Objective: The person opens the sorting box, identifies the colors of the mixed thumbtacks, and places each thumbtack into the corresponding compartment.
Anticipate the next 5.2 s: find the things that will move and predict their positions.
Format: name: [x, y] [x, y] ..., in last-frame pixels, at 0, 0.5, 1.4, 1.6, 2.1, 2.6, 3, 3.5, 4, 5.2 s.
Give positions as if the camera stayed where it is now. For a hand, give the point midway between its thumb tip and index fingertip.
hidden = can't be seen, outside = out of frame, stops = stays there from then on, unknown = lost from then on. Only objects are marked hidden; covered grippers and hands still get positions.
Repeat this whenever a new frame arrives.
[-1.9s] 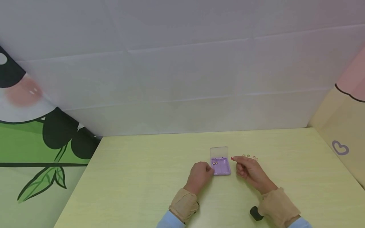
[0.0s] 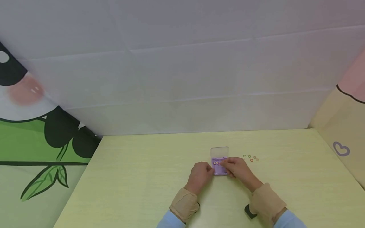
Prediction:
red thumbtack: [252, 160] [252, 160] [252, 160] [252, 160] [252, 160] [252, 160] [252, 160] [252, 160] [253, 143] [259, 138]
left hand: [207, 171] [207, 169] [209, 163] stops
right hand: [216, 165] [214, 164] [213, 159] [213, 159] [216, 157] [231, 150] [245, 148] [247, 150] [246, 151] [250, 146]

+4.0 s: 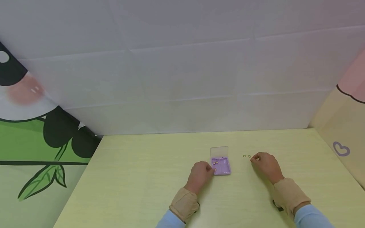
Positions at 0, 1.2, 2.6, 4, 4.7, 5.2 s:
red thumbtack: [252, 160] [257, 156] [254, 163] [250, 165] [243, 168] [234, 170]
right hand: [247, 160] [251, 155] [250, 161] [247, 164] [239, 166] [230, 167]

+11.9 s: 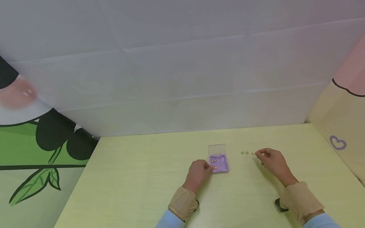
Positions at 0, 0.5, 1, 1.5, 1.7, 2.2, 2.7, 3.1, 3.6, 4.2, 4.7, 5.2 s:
pale pink thumbtack: [255, 154] [252, 153] [249, 157] [248, 161] [248, 161] [241, 159] [229, 161] [227, 163] [223, 166] [220, 166] [218, 168] [217, 173]
left hand: [205, 169] [205, 169] [204, 173] [203, 177] [203, 177] [203, 177] [203, 176] [203, 176] [203, 176] [203, 176] [202, 177] [201, 180]
right hand: [250, 152] [247, 152] [244, 157] [244, 162] [244, 162] [238, 162] [226, 162] [221, 164] [219, 167] [216, 166] [215, 167] [214, 171]

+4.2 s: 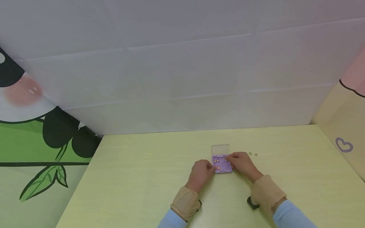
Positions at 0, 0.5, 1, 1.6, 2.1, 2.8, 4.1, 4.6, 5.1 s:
pale pink thumbtack: [225, 158] [222, 160] [222, 165] stops
right hand: [220, 158] [219, 160] [218, 163] [222, 162] [242, 158] [253, 158] stops

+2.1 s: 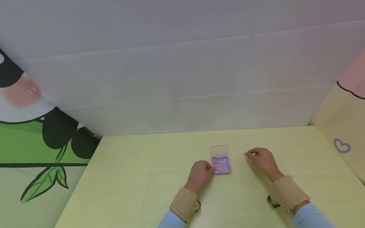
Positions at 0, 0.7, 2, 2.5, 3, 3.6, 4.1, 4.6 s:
pale pink thumbtack: [255, 152] [255, 152] [255, 155] [255, 155] [256, 153] [254, 151] [255, 143] hidden
right hand: [241, 154] [252, 153] [250, 155] [251, 154] [252, 152] [248, 151] [251, 146] unknown

